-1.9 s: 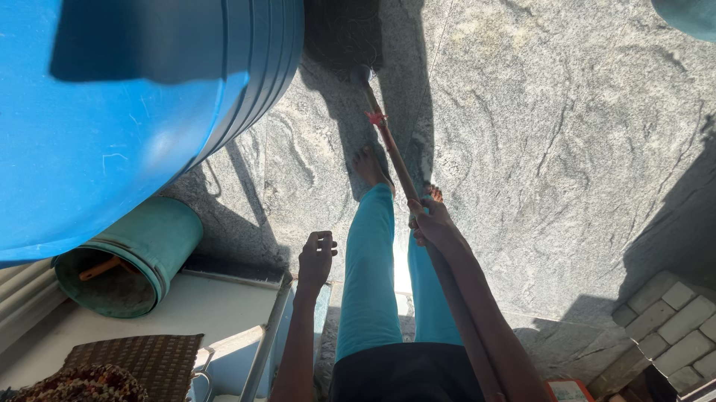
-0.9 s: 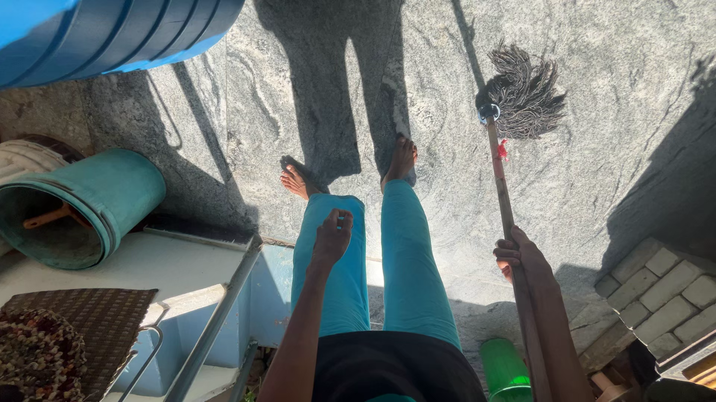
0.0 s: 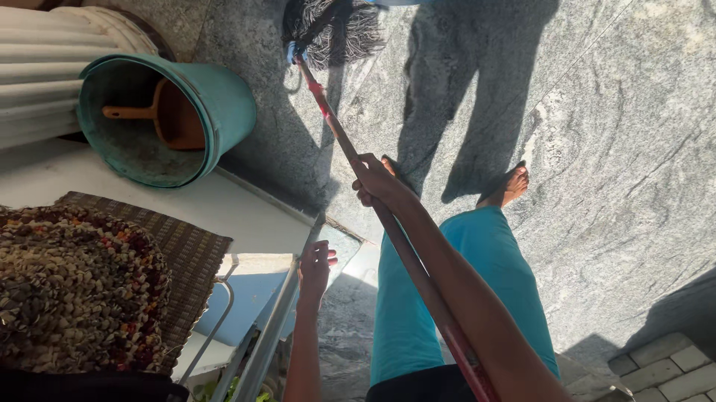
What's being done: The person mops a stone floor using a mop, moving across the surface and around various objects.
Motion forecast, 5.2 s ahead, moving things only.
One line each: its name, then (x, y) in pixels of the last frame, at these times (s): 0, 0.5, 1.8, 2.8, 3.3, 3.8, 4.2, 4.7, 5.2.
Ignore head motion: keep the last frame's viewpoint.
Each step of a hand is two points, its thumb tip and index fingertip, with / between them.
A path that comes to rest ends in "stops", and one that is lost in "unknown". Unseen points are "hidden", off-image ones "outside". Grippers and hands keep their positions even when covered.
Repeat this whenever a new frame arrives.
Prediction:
string mop with wooden handle: (345, 143) (334, 210) (573, 236) (555, 284) (387, 298) (415, 299) (511, 301) (601, 380) outside
left hand: (324, 246)/(327, 243) (321, 266)/(325, 262) (448, 258)/(443, 254) (414, 279)/(405, 269) (370, 310)/(364, 302) (402, 294)/(396, 287) (465, 310)/(457, 301) (487, 359)/(478, 349) (491, 365)/(483, 353)
right hand: (353, 162)/(353, 162) (348, 237)/(349, 237) (578, 269)/(569, 259) (557, 316)/(541, 310) (394, 329)/(391, 330) (418, 333)/(417, 331) (508, 326)/(498, 318) (596, 396)/(581, 382) outside

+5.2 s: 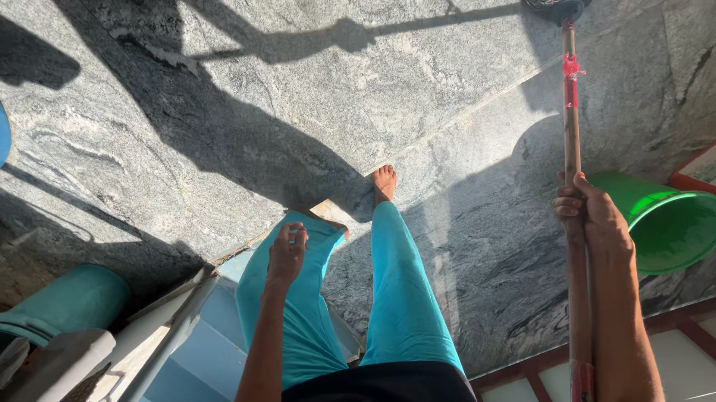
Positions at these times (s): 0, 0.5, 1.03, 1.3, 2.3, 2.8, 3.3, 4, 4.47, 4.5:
string mop with wooden handle: (573, 145) (498, 170) (282, 217) (253, 286) (297, 272) (461, 190) (531, 218) (327, 290) (304, 322) (307, 321)
left hand: (302, 229)/(300, 226) (298, 251)/(299, 246) (291, 330)/(295, 327) (284, 341)/(288, 335) (309, 327)/(310, 320) (368, 306)/(367, 298) (370, 316)/(368, 308) (323, 365)/(326, 356) (325, 379)/(327, 370) (326, 378)/(328, 370)
right hand: (577, 175)/(560, 175) (509, 201)/(493, 198) (303, 244)/(305, 245) (272, 311)/(282, 310) (313, 299)/(326, 302) (470, 222)/(470, 233) (540, 247)/(529, 252) (346, 314)/(345, 322) (318, 344)/(325, 350) (321, 343)/(327, 350)

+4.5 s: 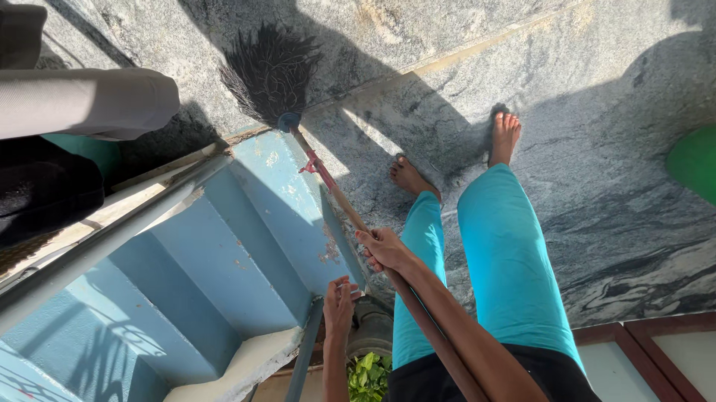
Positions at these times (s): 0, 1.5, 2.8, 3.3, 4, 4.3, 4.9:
string mop with wooden handle: (343, 203) outside outside outside outside outside outside
left hand: (346, 282)/(348, 276) (539, 178)/(524, 175) (458, 154)/(449, 151) (442, 131)/(433, 131) (615, 130)/(593, 131) (653, 128)/(622, 128) (650, 154)/(617, 153)
right hand: (357, 232)/(361, 243) outside outside outside outside outside outside

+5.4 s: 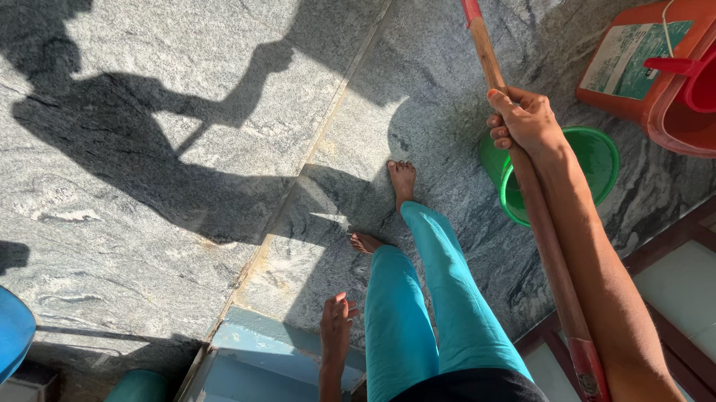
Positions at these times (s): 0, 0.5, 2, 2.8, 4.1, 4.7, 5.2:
string mop with wooden handle: (492, 69) (430, 163) (411, 200) (575, 104) (590, 92) (453, 150) (375, 250)
left hand: (342, 301)/(344, 294) (306, 331)/(309, 322) (312, 349)/(311, 339) (406, 288)/(403, 282) (407, 284)/(403, 279) (392, 326)/(394, 315) (377, 375)/(380, 361)
right hand: (492, 90)/(489, 100) (432, 187)/(428, 188) (415, 231)/(416, 232) (542, 50)/(545, 60) (593, 114)/(584, 118) (466, 170)/(465, 175) (395, 267)/(396, 264)

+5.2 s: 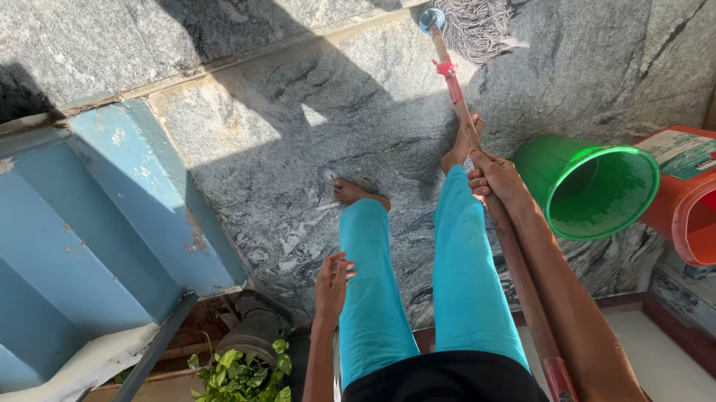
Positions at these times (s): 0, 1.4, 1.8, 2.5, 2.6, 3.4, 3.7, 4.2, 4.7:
string mop with wooden handle: (467, 123) (388, 168) (304, 159) (218, 178) (216, 178) (221, 161) (214, 160) (213, 163) (251, 248)
left hand: (342, 260)/(344, 252) (368, 273)/(372, 264) (353, 284)/(359, 276) (311, 293)/(319, 281) (300, 288)/(310, 273) (270, 191)/(283, 176) (258, 179)/(275, 168) (259, 186)/(274, 173) (294, 282)/(309, 264)
right hand: (476, 152)/(468, 154) (420, 207)/(425, 198) (329, 185)/(334, 162) (236, 195)/(244, 190) (231, 193)/(240, 187) (243, 150)/(258, 167) (236, 147)/(247, 167) (235, 168)/(244, 158) (275, 252)/(277, 241)

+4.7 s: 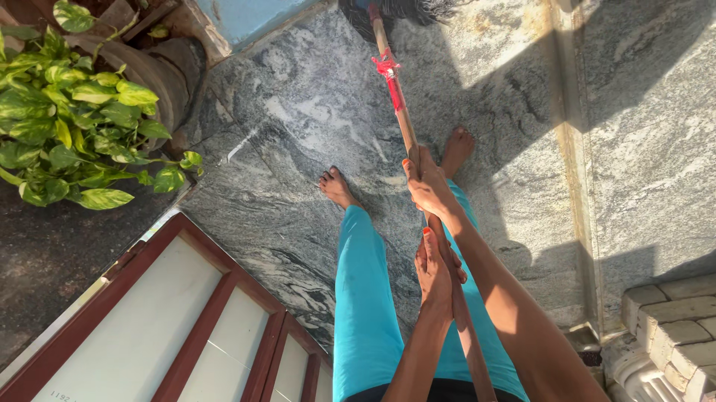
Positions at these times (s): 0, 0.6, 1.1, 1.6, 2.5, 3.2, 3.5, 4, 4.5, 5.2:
string mop with wooden handle: (407, 130) (311, 171) (234, 227) (234, 251) (456, 237) (414, 267) (308, 261) (221, 271) (254, 291) (396, 256)
left hand: (426, 231)/(447, 238) (337, 259)/(361, 266) (272, 298)/(286, 281) (269, 310)/(281, 310) (448, 319)/(467, 338) (402, 346)/(414, 362) (307, 341)/(325, 336) (245, 336)/(263, 332) (273, 355)/(286, 360) (316, 339)/(335, 350)
right hand: (406, 161)/(411, 153) (322, 195)/(332, 185) (254, 249)/(262, 237) (247, 264)/(252, 262) (456, 253)/(449, 251) (408, 286)/(406, 273) (306, 281)/(315, 264) (234, 290)/(237, 270) (257, 305)/(261, 295) (392, 276)/(391, 272)

